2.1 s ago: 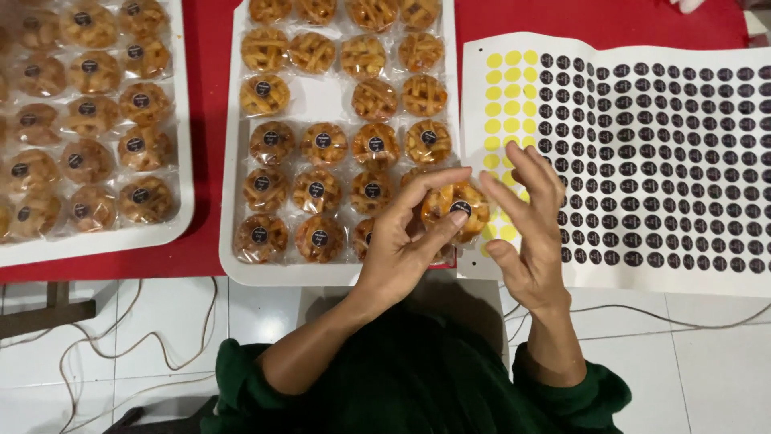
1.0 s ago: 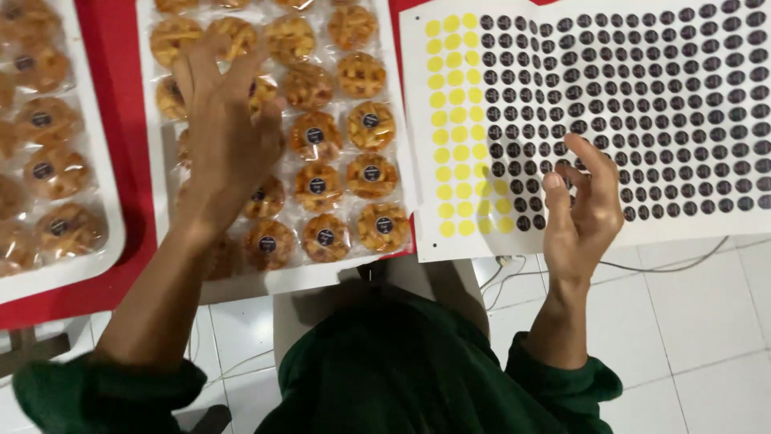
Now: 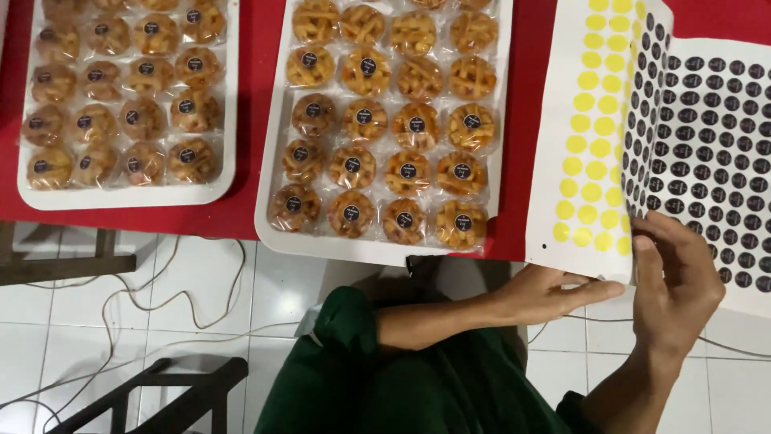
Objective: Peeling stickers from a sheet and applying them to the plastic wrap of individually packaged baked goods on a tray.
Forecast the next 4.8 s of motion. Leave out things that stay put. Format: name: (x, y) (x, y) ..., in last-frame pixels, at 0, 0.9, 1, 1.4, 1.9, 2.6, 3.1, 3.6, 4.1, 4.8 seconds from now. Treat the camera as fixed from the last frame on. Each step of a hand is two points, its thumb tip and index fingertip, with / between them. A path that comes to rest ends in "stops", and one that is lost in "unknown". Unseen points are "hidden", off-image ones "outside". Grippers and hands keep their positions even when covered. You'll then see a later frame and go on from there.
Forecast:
sheet of round stickers: (675, 151) (694, 157) (694, 156) (703, 161) (692, 166) (692, 162) (684, 167) stops
left hand: (616, 290)/(618, 244) (607, 255)/(596, 232) (606, 254)/(599, 230) (579, 299)/(605, 255) (482, 257)/(470, 213) (425, 203)/(472, 204) (457, 244)/(463, 195) (466, 237)/(472, 237) (444, 247)/(463, 239) (454, 243)/(454, 206)
right hand: (647, 236)/(651, 216) (622, 250)/(644, 229) (617, 252)/(645, 226) (608, 253)/(645, 214) (620, 247)/(649, 210) (623, 247)/(653, 214) (618, 248)/(647, 213) (620, 248)/(649, 213) stops

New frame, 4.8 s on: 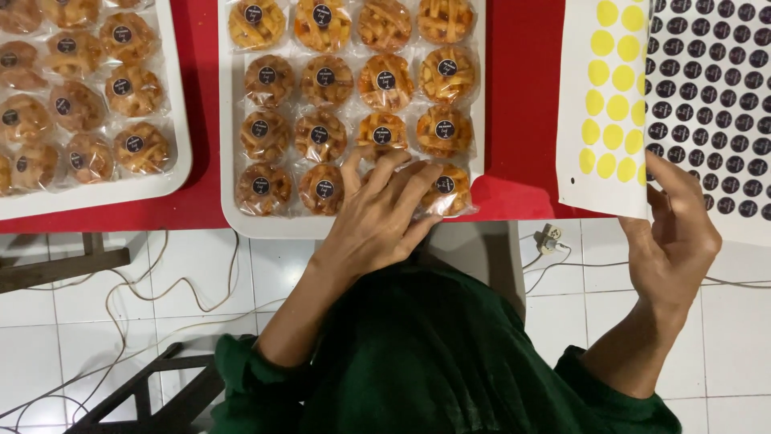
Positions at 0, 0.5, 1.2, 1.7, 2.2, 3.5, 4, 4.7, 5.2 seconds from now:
sheet of round stickers: (687, 96) (689, 97) (688, 95) (691, 99) (679, 89) (753, 98) (745, 113) (739, 114) (752, 107)
left hand: (439, 212)/(435, 171) (451, 191)/(442, 172) (463, 213)/(451, 174) (449, 215)/(456, 179) (448, 213)/(492, 183) (607, 229)/(588, 186) (564, 186)/(579, 184) (609, 215)/(585, 186) (609, 217)/(593, 185)
right hand: (625, 200)/(655, 157) (625, 201)/(656, 157) (624, 202)/(653, 158) (623, 201)/(654, 160) (610, 204)/(641, 163) (629, 200)/(634, 182) (611, 244)/(629, 197) (624, 210)/(643, 183) (634, 204)/(651, 189)

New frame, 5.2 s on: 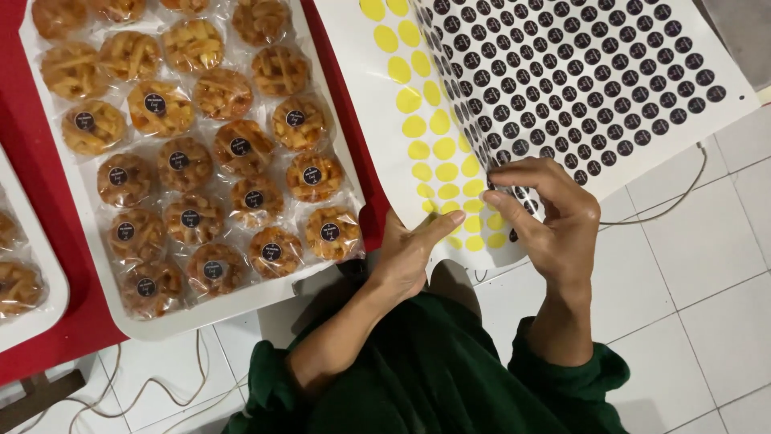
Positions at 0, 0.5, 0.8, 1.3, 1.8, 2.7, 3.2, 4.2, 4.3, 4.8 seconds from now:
sheet of round stickers: (540, 87) (541, 82) (513, 93) (446, 96) stops
wrapped browned lattice pastry: (222, 94) (222, 94) (222, 94) (222, 94) (235, 87) (183, 74) (237, 174) (335, 207) (343, 207) (360, 199)
round black sticker: (494, 178) (498, 177) (495, 162) (464, 149) (458, 155) (459, 156) (454, 161) hidden hidden (376, 208)
left hand: (472, 210)/(457, 182) (473, 204)/(460, 184) (465, 207)/(469, 202) (324, 194)/(326, 199) (250, 83)/(199, 86) (194, 85)/(173, 48) (256, 176)/(224, 209) (349, 219)/(320, 180) (366, 229)/(339, 186) (376, 232)/(353, 178)
right hand: (487, 193)/(493, 176) (506, 175)/(502, 176) (510, 158)/(503, 164) (477, 149)/(473, 154) (472, 155)/(460, 143) (471, 156)/(464, 137) (467, 163)/(459, 143) (443, 206)/(398, 169) (420, 201)/(410, 170) (388, 209)/(386, 212)

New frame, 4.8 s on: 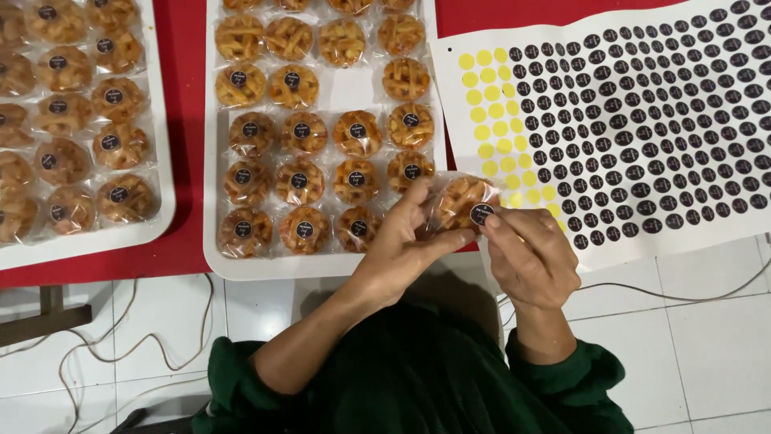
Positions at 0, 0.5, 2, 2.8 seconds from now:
wrapped browned lattice pastry: (464, 205) (462, 203) (355, 70) (361, 83)
round black sticker: (482, 215) (472, 212) (361, 69) (364, 80)
left hand: (469, 237)/(459, 186) (470, 238)/(461, 185) (363, 73)/(332, 68) (460, 172)/(461, 144)
right hand: (489, 219)/(487, 221) (480, 213)/(472, 219) (503, 204)/(509, 183) (550, 183)/(559, 154)

